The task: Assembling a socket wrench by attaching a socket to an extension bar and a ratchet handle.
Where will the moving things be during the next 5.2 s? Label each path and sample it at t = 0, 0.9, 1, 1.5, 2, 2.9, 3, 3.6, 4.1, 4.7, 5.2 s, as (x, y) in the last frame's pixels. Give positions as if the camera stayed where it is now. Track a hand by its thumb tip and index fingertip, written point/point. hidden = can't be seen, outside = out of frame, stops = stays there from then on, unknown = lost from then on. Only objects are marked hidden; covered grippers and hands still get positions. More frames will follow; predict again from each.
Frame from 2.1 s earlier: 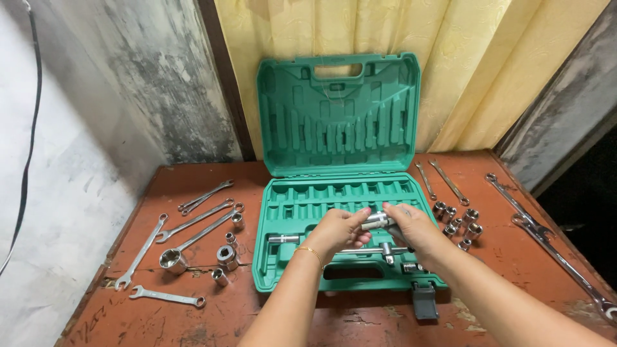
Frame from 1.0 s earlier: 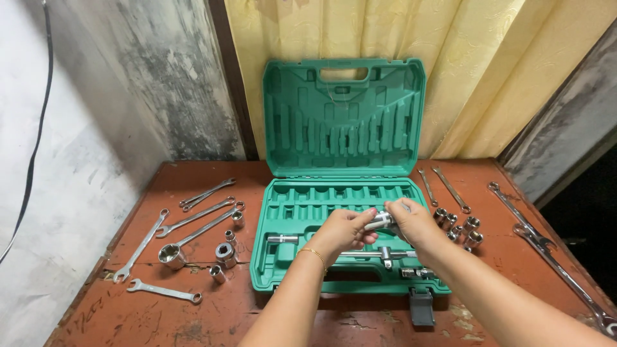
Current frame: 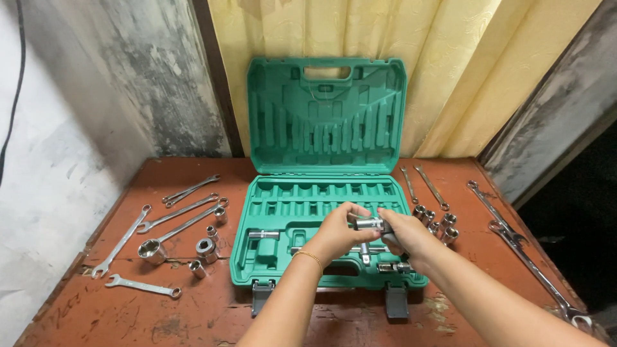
deep chrome socket: (369, 225) (372, 224) (372, 224) (365, 223) (367, 223) (367, 219) (367, 219) (362, 224) (360, 249) (356, 251) (356, 252)
gray cloth: (389, 233) (393, 227) (393, 229) (387, 234) (388, 233) (387, 225) (388, 225) (384, 236) (380, 250) stops
left hand: (375, 236)/(366, 217) (373, 211)/(365, 224) (375, 214)/(367, 228) (376, 227)/(361, 226) (375, 234)/(361, 224) (374, 223)/(365, 221) (374, 226)/(365, 224) (374, 242)/(367, 221) (364, 240)/(360, 243) (364, 257)/(355, 244) (362, 260)/(354, 245)
right hand: (379, 211)/(382, 227) (380, 206)/(382, 221) (379, 207)/(381, 220) (379, 211)/(385, 226) (382, 208)/(383, 225) (375, 207)/(379, 219) (374, 206)/(378, 220) (369, 208)/(374, 224) (374, 241)/(374, 236) (370, 250)/(371, 239) (367, 255)/(367, 243)

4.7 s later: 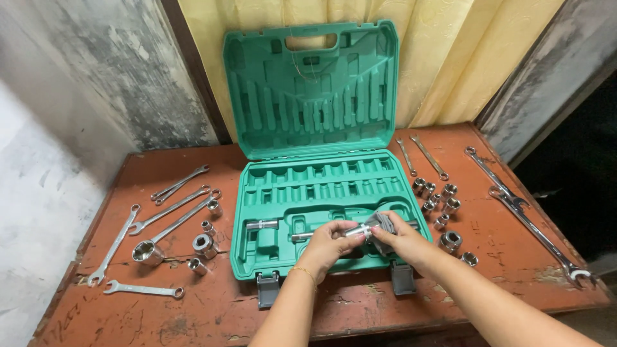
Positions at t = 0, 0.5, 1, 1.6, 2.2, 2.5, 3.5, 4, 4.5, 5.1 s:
deep chrome socket: (359, 231) (359, 233) (359, 232) (358, 230) (355, 227) (357, 227) (357, 231) (358, 231) (360, 227) (365, 218)
gray cloth: (382, 231) (382, 232) (385, 230) (382, 231) (385, 231) (386, 231) (389, 235) (389, 235) (388, 233) (391, 218)
left hand: (368, 238)/(357, 224) (366, 241)/(356, 226) (365, 237)/(356, 227) (365, 239)/(353, 228) (364, 231)/(350, 226) (364, 229)/(351, 226) (356, 220)/(352, 228) (357, 219)/(353, 228) (360, 222)/(351, 226) (376, 216)/(360, 208)
right hand: (373, 229)/(373, 218) (371, 235)/(369, 223) (372, 233)/(374, 232) (369, 230)/(376, 234) (374, 231)/(378, 233) (372, 232)/(373, 228) (373, 232)/(374, 227) (373, 233)/(374, 228) (375, 222)/(377, 221) (373, 200)/(382, 216)

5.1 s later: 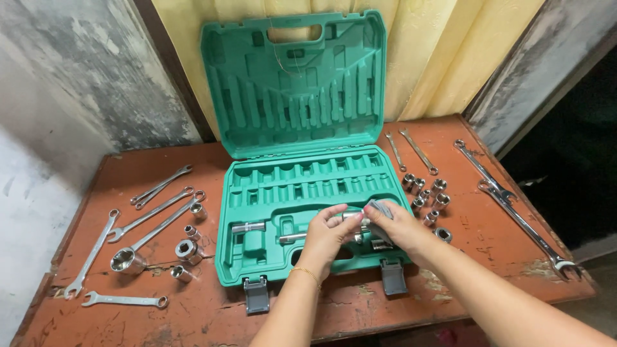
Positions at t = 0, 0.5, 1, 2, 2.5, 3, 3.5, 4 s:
deep chrome socket: (354, 218) (367, 208) (349, 207) (371, 214) stops
left hand: (365, 216)/(348, 207) (391, 210)/(382, 198) (365, 203)/(359, 220) (375, 226)/(370, 207) (374, 211)/(364, 208) (363, 205)/(361, 218) (352, 197)/(360, 218) (367, 206)/(354, 205)
right hand: (362, 200)/(371, 216) (374, 190)/(373, 210) (384, 187)/(383, 204) (375, 193)/(376, 208) (377, 196)/(377, 207) (372, 197)/(375, 208) (373, 198)/(375, 209) (377, 194)/(378, 207)

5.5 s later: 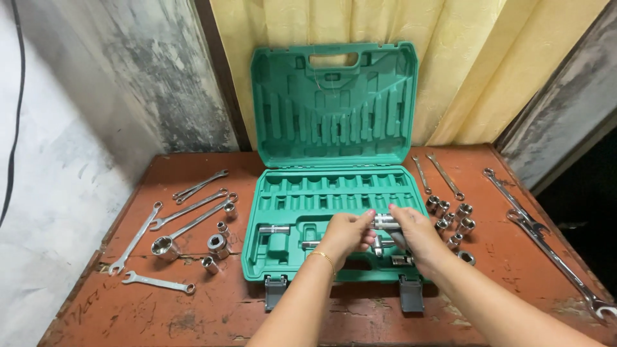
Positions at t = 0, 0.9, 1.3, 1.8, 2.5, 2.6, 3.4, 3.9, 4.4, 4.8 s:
deep chrome socket: (385, 222) (370, 225) (373, 230) (368, 224) (362, 223) (359, 220) (351, 216) (360, 203) (368, 216) (373, 213)
gray cloth: (399, 236) (392, 239) (387, 243) (389, 238) (382, 242) (379, 241) (376, 218) (374, 225) (386, 208) (389, 223)
left hand: (373, 213)/(373, 226) (373, 235)/(371, 217) (365, 217)/(363, 232) (373, 224)/(359, 213) (360, 235)/(358, 219) (355, 233)/(354, 216) (360, 217)/(348, 200) (365, 200)/(358, 186) (358, 204)/(360, 229) (374, 214)/(370, 207)
right hand: (390, 206)/(391, 217) (381, 206)/(378, 228) (374, 211)/(375, 223) (376, 209)/(377, 224) (369, 215)/(375, 236) (367, 220)/(373, 233) (366, 213)/(365, 209) (379, 191)/(368, 213) (370, 200)/(372, 204) (385, 196)/(385, 212)

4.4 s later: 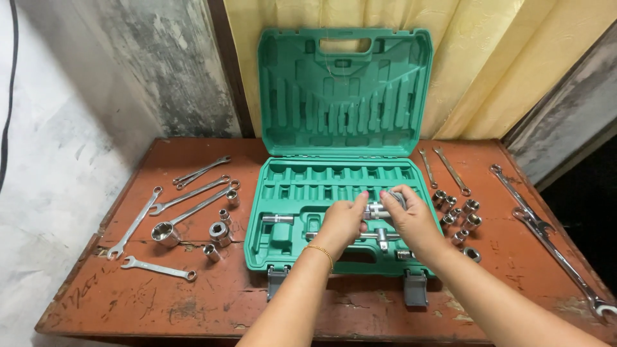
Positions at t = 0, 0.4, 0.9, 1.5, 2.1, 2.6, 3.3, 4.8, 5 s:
gray cloth: (396, 202) (399, 217) (400, 227) (401, 224) (399, 229) stops
left hand: (368, 197)/(368, 222) (385, 208)/(381, 200) (377, 194)/(369, 218) (388, 223)/(385, 206) (380, 212)/(377, 212) (369, 200)/(372, 224) (373, 195)/(370, 217) (384, 221)/(376, 199) (376, 199)/(369, 216)
right hand: (381, 193)/(383, 198) (395, 191)/(395, 206) (390, 195)/(388, 210) (398, 196)/(397, 213) (390, 199)/(390, 213) (390, 196)/(390, 211) stops

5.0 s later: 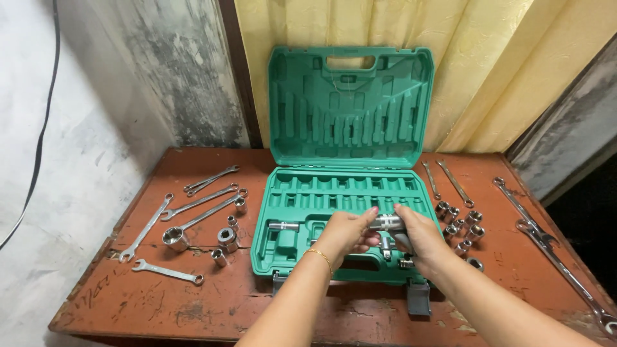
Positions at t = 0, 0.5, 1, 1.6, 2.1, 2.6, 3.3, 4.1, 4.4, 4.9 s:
deep chrome socket: (387, 223) (385, 223) (382, 222) (376, 223) (404, 241) (411, 230) (418, 231) (406, 225) (404, 221) (401, 230)
gray cloth: (403, 240) (399, 242) (399, 238) (417, 253) (421, 243) (425, 235) (431, 244) (427, 233) (425, 232) (418, 243)
left hand: (378, 208)/(372, 225) (375, 210)/(369, 217) (387, 217)/(376, 221) (364, 196)/(379, 209) (415, 252)/(400, 233) (430, 246)/(404, 220) (414, 241)/(415, 221) (399, 203)/(399, 228) (408, 230)/(406, 213) (396, 222)/(389, 232)
right hand: (394, 202)/(394, 219) (390, 206)/(389, 220) (394, 209)/(396, 228) (395, 240)/(405, 250) (413, 226)/(408, 230) (422, 214)/(417, 227) (422, 212)/(420, 226) (417, 206)/(418, 219) (419, 206)/(418, 220) (410, 212)/(411, 225)

